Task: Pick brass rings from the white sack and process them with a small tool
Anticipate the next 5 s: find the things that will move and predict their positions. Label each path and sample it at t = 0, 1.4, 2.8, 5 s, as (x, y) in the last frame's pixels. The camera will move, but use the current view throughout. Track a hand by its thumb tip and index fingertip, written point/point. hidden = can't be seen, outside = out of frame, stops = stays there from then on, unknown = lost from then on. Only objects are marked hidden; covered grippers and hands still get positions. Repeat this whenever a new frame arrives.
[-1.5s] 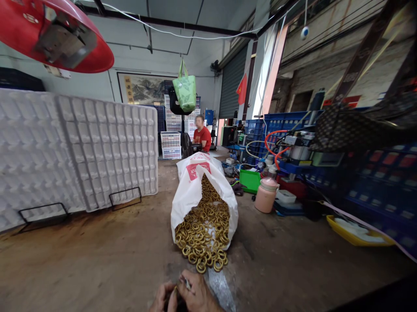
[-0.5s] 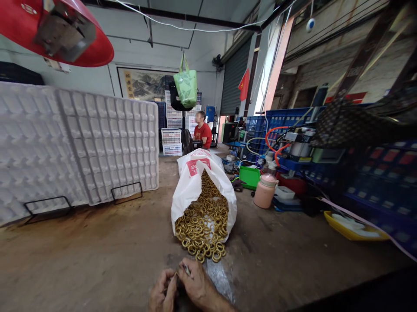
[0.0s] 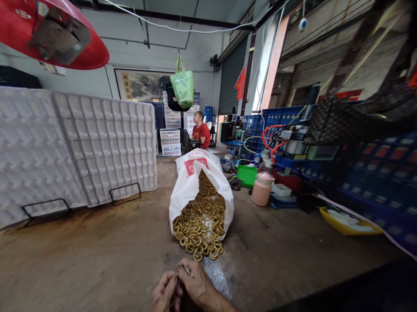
small metal hand tool: (186, 269) (186, 269) (179, 275) (200, 275)
brass ring: (177, 274) (176, 273) (168, 284) hidden
left hand: (176, 273)/(178, 283) (174, 271)/(178, 283) (166, 287)/(167, 292) unknown
right hand: (178, 267)/(178, 278) (178, 266)/(178, 277) (169, 275)/(170, 288) (195, 271)/(197, 268)

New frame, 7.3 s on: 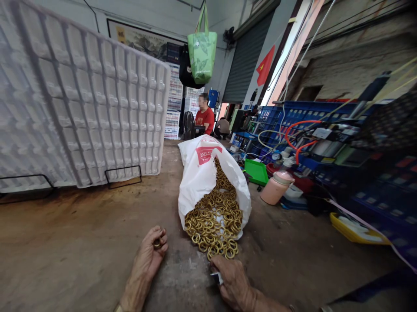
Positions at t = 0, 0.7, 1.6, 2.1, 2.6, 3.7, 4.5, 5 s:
small metal hand tool: (217, 276) (217, 277) (218, 277) (219, 279) (208, 253) (191, 239) (192, 234) (192, 231)
brass ring: hidden hidden hidden hidden (201, 246) (182, 239) stops
left hand: (164, 230)/(158, 230) (165, 236)/(159, 232) (163, 231)/(158, 231) (164, 235)/(158, 232) (160, 228)/(158, 232) (178, 236)/(176, 239) (183, 241)/(181, 245) (180, 238)/(181, 243)
right hand: (219, 274)/(215, 274) (221, 277)/(214, 274) (221, 279)/(213, 270) (222, 278)/(214, 272) (209, 253)/(201, 249) (184, 238)/(182, 243) (184, 235)/(184, 243) (183, 232)/(183, 243)

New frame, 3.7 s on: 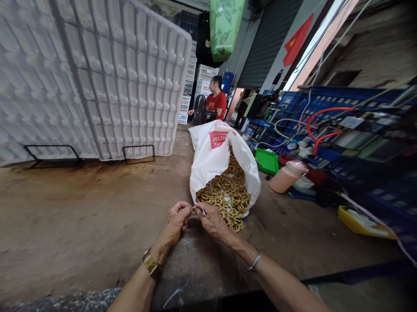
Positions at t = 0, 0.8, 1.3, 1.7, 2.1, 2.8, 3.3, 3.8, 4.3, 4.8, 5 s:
left hand: (192, 206)/(189, 209) (196, 211)/(194, 214) (194, 208)/(194, 213) (193, 208)/(192, 212) (194, 209)/(192, 214) (198, 213)/(193, 219) (196, 212)/(192, 221) stops
right hand: (196, 209)/(193, 214) (196, 206)/(196, 213) (196, 204)/(195, 213) (196, 202)/(194, 211) (193, 204)/(192, 212) (196, 208)/(195, 218) (195, 210)/(191, 223) stops

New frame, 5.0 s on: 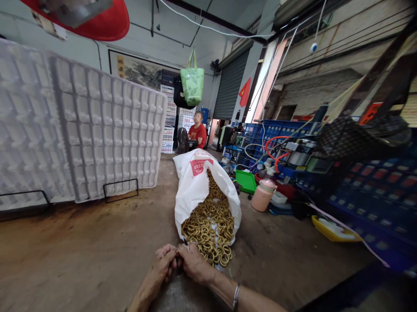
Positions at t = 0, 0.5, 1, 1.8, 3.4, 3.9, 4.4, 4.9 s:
right hand: (179, 246)/(176, 262) (178, 248)/(176, 262) (177, 246)/(176, 262) (178, 245)/(176, 263) (176, 240)/(178, 252) (178, 242)/(178, 262) stops

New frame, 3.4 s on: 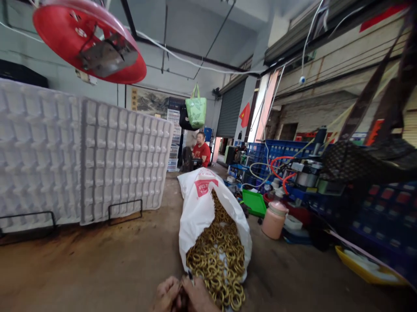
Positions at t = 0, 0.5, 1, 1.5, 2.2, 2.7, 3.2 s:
small metal hand tool: (191, 278) (190, 278) (190, 278) (190, 279) (199, 294) outside outside
brass ring: (180, 283) (181, 286) (181, 286) (180, 287) (189, 309) outside outside
left hand: (179, 279)/(178, 297) (183, 281)/(181, 298) (183, 281)/(180, 298) (182, 279)/(180, 299) (191, 304)/outside outside outside
right hand: (180, 274)/(181, 290) (182, 276)/(181, 304) (181, 277)/(180, 304) (182, 278)/(181, 305) (190, 294)/outside outside outside

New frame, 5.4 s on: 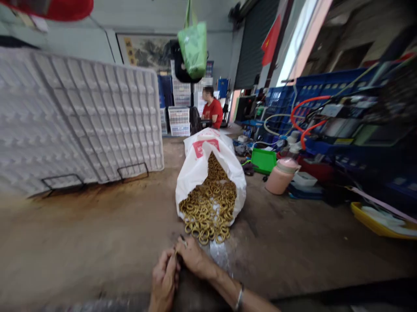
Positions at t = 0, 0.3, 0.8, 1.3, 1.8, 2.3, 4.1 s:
small metal hand tool: hidden (185, 243) (193, 255) (197, 268) (194, 270) (194, 269) (191, 235)
brass ring: (175, 251) (177, 255) (183, 269) (183, 277) (181, 283) (179, 281) hidden
left hand: (178, 252)/(179, 261) (177, 254)/(178, 263) (181, 270)/(181, 278) (181, 280)/(179, 289) (180, 281)/(178, 289) (176, 283)/(175, 293) unknown

